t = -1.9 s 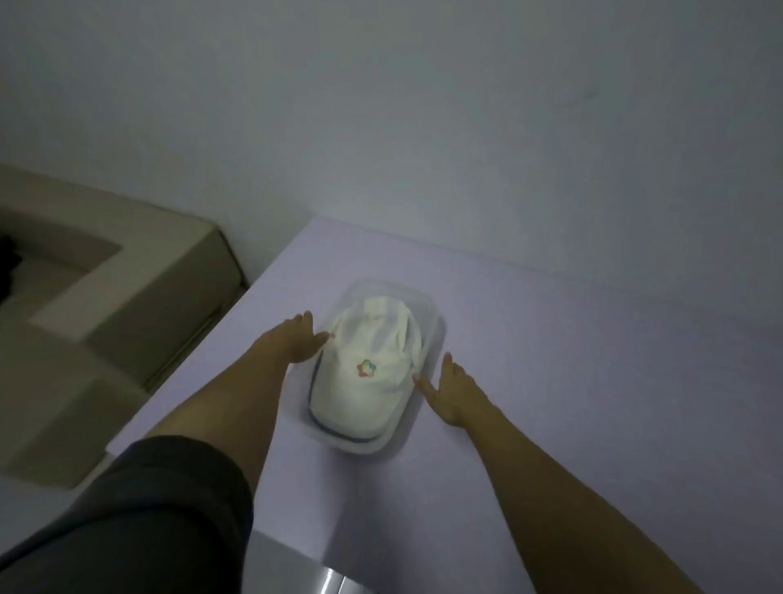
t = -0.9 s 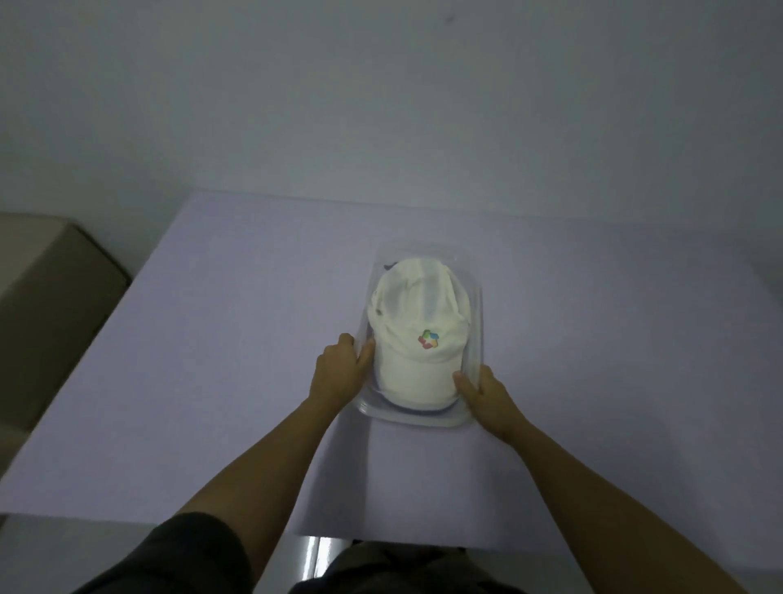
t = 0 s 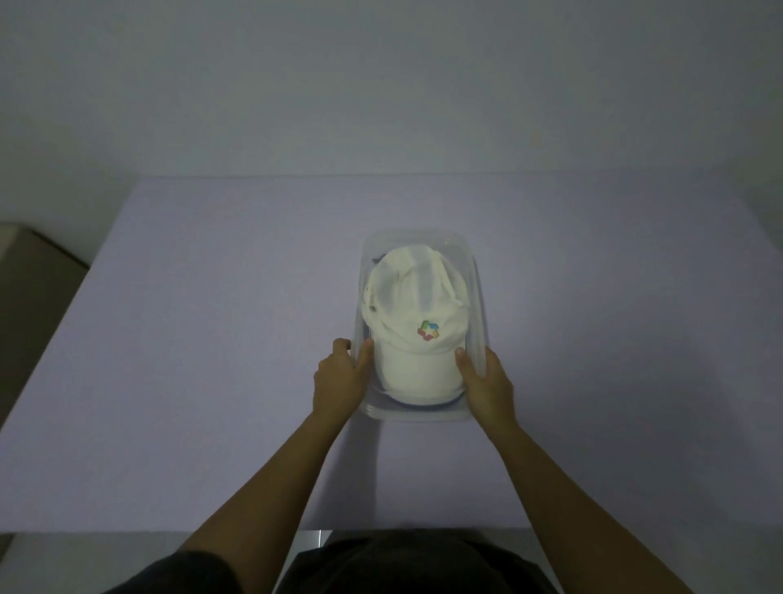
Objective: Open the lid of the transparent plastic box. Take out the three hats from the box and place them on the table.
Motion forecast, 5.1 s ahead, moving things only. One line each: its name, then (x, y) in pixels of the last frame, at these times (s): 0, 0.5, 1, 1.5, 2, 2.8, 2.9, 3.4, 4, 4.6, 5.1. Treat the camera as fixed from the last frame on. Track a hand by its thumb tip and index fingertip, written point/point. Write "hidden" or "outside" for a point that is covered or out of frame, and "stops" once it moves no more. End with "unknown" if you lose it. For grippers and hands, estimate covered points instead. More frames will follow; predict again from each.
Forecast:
transparent plastic lid: (420, 323) (419, 323) (418, 323) (419, 323) (421, 316) (297, 328) (297, 330) (292, 337) stops
white cap with colorful logo: (417, 323) (417, 323) (417, 323) (419, 324) (419, 324) (419, 324) (419, 324) (419, 324) (419, 324) (413, 320) (562, 252)
left hand: (370, 340)/(350, 346) (373, 363)/(350, 392) (371, 361)/(351, 396) (371, 359)/(349, 388) (385, 347)/(361, 340) (237, 365)/(225, 370) (240, 367)/(231, 370) (235, 374)/(218, 389) (355, 341)/(360, 342) (353, 345)/(362, 352) (355, 345)/(356, 341)
right hand: (459, 351)/(472, 345) (461, 345)/(474, 345) (463, 349)/(477, 347) (465, 349)/(475, 346) (515, 340)/(475, 343) (480, 370)/(476, 359) (480, 371)/(476, 360) (479, 372)/(474, 364) (480, 372)/(473, 364) (443, 297)/(453, 291) (614, 237)/(613, 232)

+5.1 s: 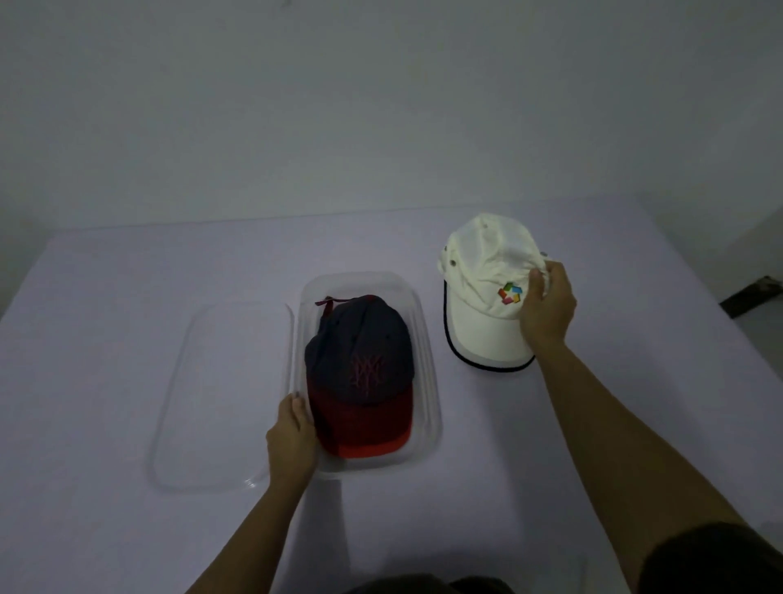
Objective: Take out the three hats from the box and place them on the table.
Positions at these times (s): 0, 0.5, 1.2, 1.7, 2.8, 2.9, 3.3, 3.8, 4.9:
dark blue cap with maroon brim: (360, 371) (360, 371) (353, 360) (350, 338) (484, 401) stops
red cap with black patch: (369, 451) (369, 451) (369, 451) (369, 451) (369, 451) (369, 451) (357, 365) (448, 235) (600, 304)
left hand: (296, 400)/(299, 394) (296, 400)/(296, 393) (290, 389)/(298, 388) (290, 385)/(293, 384) (293, 385)/(296, 384) (292, 384)/(295, 385) (291, 380)/(293, 381) (310, 357)/(280, 340) (583, 349)/(555, 330)
right hand: (540, 271)/(539, 265) (506, 274)/(515, 269) (363, 332)/(376, 316) (341, 324)/(377, 286) (468, 313)/(488, 296) (422, 314)/(433, 292) (358, 324)/(374, 307) (498, 202)/(496, 206) (624, 259)/(617, 260)

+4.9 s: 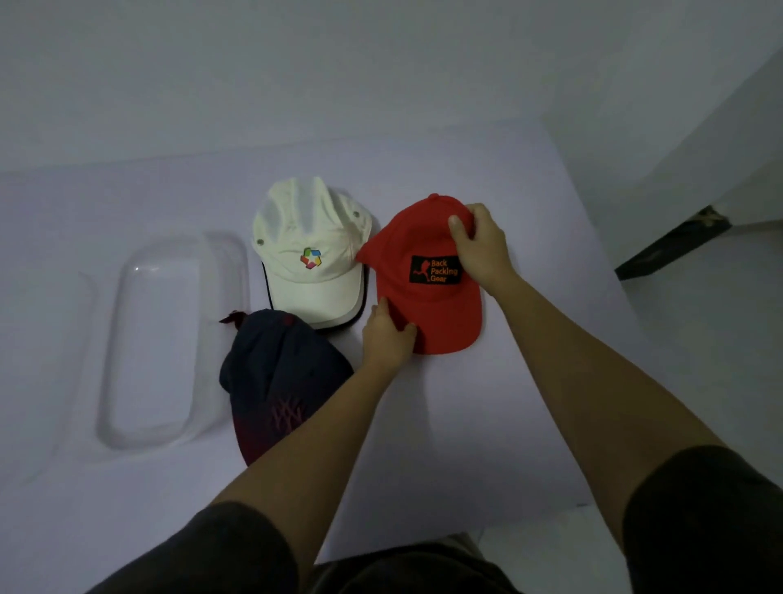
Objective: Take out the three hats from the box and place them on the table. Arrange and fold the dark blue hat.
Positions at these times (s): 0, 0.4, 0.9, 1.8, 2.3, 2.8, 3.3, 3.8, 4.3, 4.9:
dark blue cap with maroon brim: (281, 386) (281, 386) (281, 386) (308, 385) (314, 368) (310, 353) (294, 353) (308, 343) (303, 338) (299, 348)
left hand: (410, 324)/(391, 300) (403, 305)/(392, 280) (276, 431)/(257, 381) (279, 495)/(279, 443) (269, 462)/(254, 411) (262, 450)/(251, 399) (286, 434)/(261, 385) (261, 446)/(252, 405) (271, 419)/(248, 376) (267, 430)/(237, 387)
right hand: (453, 216)/(454, 216) (455, 228)/(475, 206) (372, 433)/(358, 373) (350, 460)/(370, 407) (364, 432)/(369, 412) (350, 454)/(359, 419) (315, 437)/(320, 387) (346, 455)/(358, 395) (337, 429)/(341, 379) (282, 476)/(321, 373)

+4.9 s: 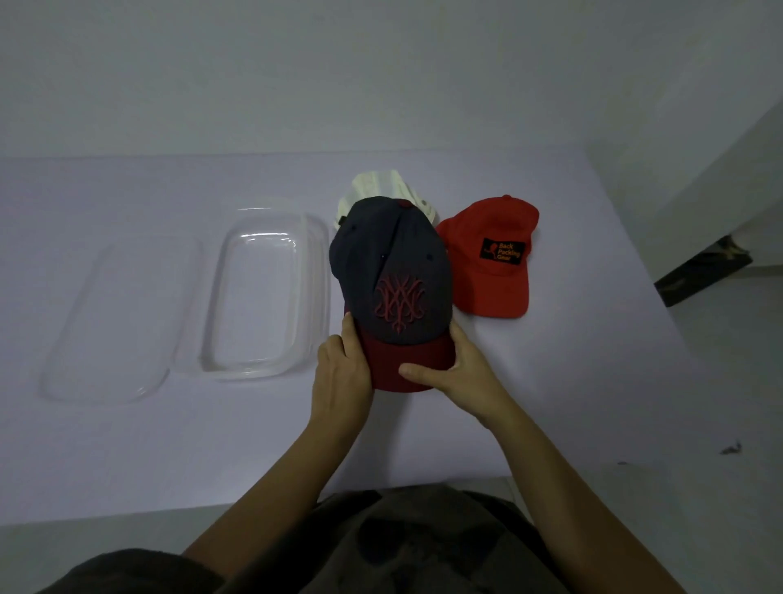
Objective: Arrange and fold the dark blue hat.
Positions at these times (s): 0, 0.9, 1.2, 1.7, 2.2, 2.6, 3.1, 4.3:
dark blue cap with maroon brim: (394, 294) (405, 288) (415, 287) (403, 278) (413, 290) (415, 310) (410, 287) (418, 253)
left hand: (364, 357)/(349, 315) (374, 293)/(375, 283) (368, 276)/(386, 317) (362, 276)/(382, 284) (366, 278)/(387, 313) (374, 283)/(373, 333) (359, 278)/(373, 301) (397, 327)/(379, 245)
right hand: (397, 371)/(422, 304) (402, 359)/(427, 296) (402, 359)/(421, 307) (395, 356)/(434, 284) (442, 284)/(443, 271) (448, 286)/(450, 315) (441, 293)/(451, 275) (439, 307)/(481, 249)

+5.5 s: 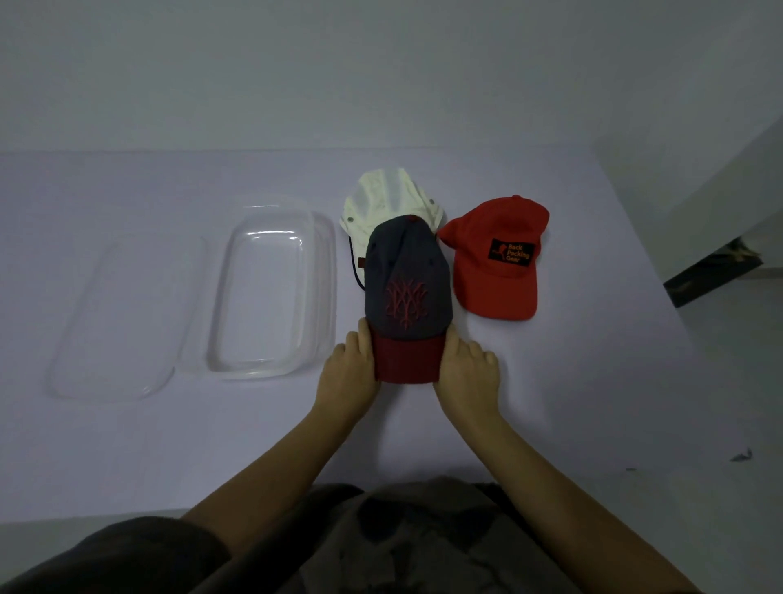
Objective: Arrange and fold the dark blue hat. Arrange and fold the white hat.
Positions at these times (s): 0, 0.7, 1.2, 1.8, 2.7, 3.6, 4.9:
white cap with colorful logo: (388, 206) (388, 206) (395, 188) (408, 109) (394, 118) (417, 119) (426, 171)
dark blue cap with maroon brim: (407, 299) (403, 343) stops
left hand: (364, 378)/(360, 338) (371, 271)/(359, 246) (407, 227)/(384, 216) (394, 123)/(375, 127) (361, 223)/(360, 170) (415, 226)/(397, 158) (427, 267)/(410, 189)
right hand: (451, 370)/(451, 340) (453, 282)/(461, 259) (386, 285)/(398, 254) (393, 275)/(402, 246) (423, 208)/(444, 146) (442, 217)/(457, 155) (408, 280)/(434, 178)

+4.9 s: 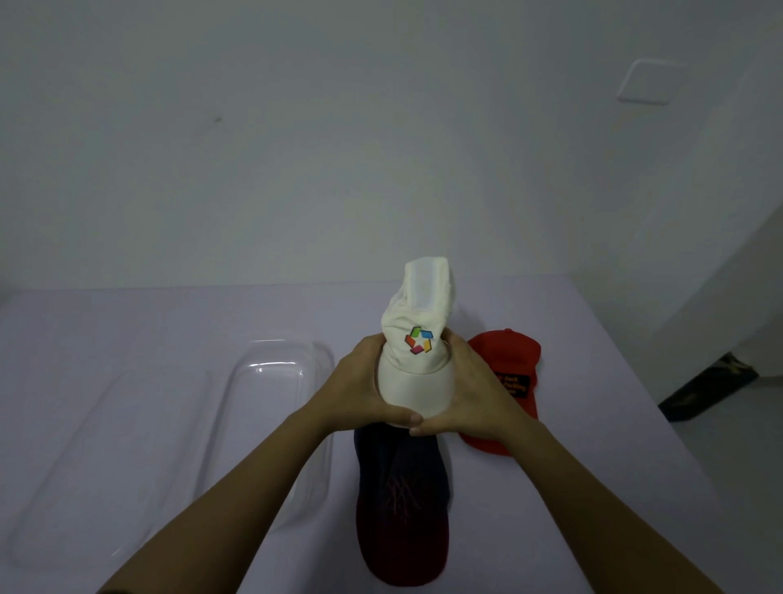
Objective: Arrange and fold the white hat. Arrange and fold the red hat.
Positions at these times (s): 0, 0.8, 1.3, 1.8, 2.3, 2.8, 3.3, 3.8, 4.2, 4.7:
white cap with colorful logo: (417, 343) (420, 345) (410, 316) (400, 308) (404, 300) (397, 319) (394, 333) stops
left hand: (424, 417)/(405, 338) (426, 409)/(404, 345) (401, 390)/(381, 291) (397, 361)/(378, 302) (382, 358)/(387, 301) (368, 351)/(394, 313) (369, 380)/(386, 335) (446, 389)/(459, 343) (495, 464)/(487, 407) (493, 433)/(474, 394)
right hand: (405, 431)/(426, 329) (408, 411)/(433, 338) (442, 374)/(461, 293) (425, 363)/(441, 300) (425, 354)/(434, 296) (428, 352)/(409, 312) (411, 386)/(403, 340) (511, 409)/(494, 358) (520, 466)/(536, 407) (521, 438)/(536, 403)

